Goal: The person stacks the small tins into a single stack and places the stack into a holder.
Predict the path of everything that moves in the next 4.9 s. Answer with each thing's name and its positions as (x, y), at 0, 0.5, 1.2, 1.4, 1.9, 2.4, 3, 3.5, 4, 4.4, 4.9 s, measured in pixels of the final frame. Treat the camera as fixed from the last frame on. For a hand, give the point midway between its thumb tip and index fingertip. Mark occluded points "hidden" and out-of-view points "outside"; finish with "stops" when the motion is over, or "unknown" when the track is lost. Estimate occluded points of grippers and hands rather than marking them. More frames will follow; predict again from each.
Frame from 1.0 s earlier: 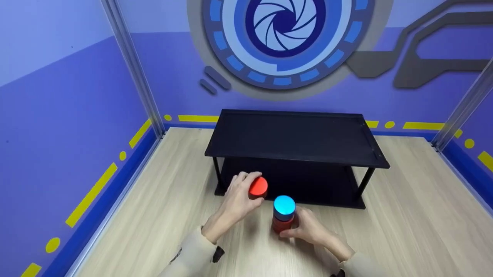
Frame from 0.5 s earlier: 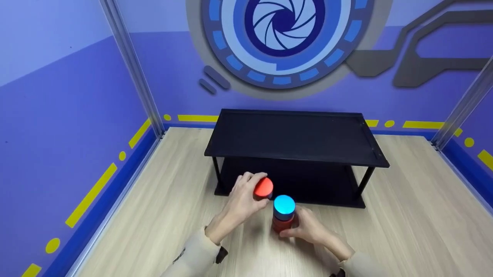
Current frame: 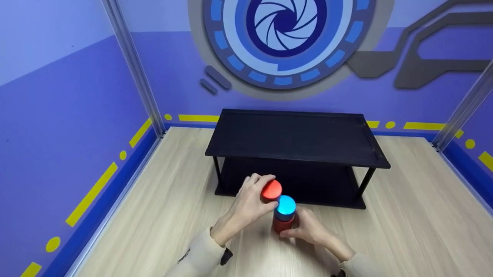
small red tin: (271, 192) (280, 195) (287, 200) (287, 200) (288, 200) (286, 199) (286, 199) (286, 198) (287, 188) (289, 175) (292, 159)
stack of blue and red tins: (284, 215) (284, 215) (284, 215) (284, 215) (284, 215) (284, 215) (283, 221) (283, 220) (283, 210) (286, 199) (289, 185)
left hand: (278, 192) (288, 195) (295, 200) (295, 200) (295, 200) (278, 211) (285, 225) (285, 224) (285, 215) (286, 205) (290, 193)
right hand: (283, 223) (282, 223) (283, 222) (283, 223) (284, 223) (288, 226) (286, 226) (287, 225) (288, 218) (290, 208) (294, 197)

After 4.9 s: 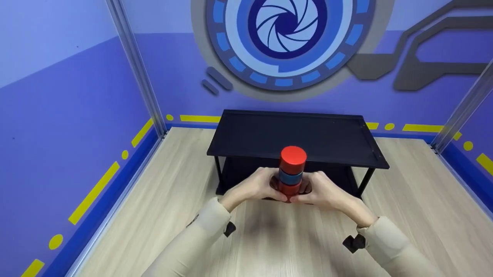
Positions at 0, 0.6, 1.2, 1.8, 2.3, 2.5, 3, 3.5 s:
small red tin: (293, 159) (294, 141) (296, 122) (296, 108) (298, 103) stops
stack of blue and red tins: (290, 185) (291, 168) (292, 152) (293, 137) (295, 131) stops
left hand: (291, 193) (292, 179) (292, 163) (294, 148) (296, 141) stops
right hand: (294, 196) (294, 181) (294, 166) (295, 150) (297, 144) (297, 144) (297, 144) (301, 145)

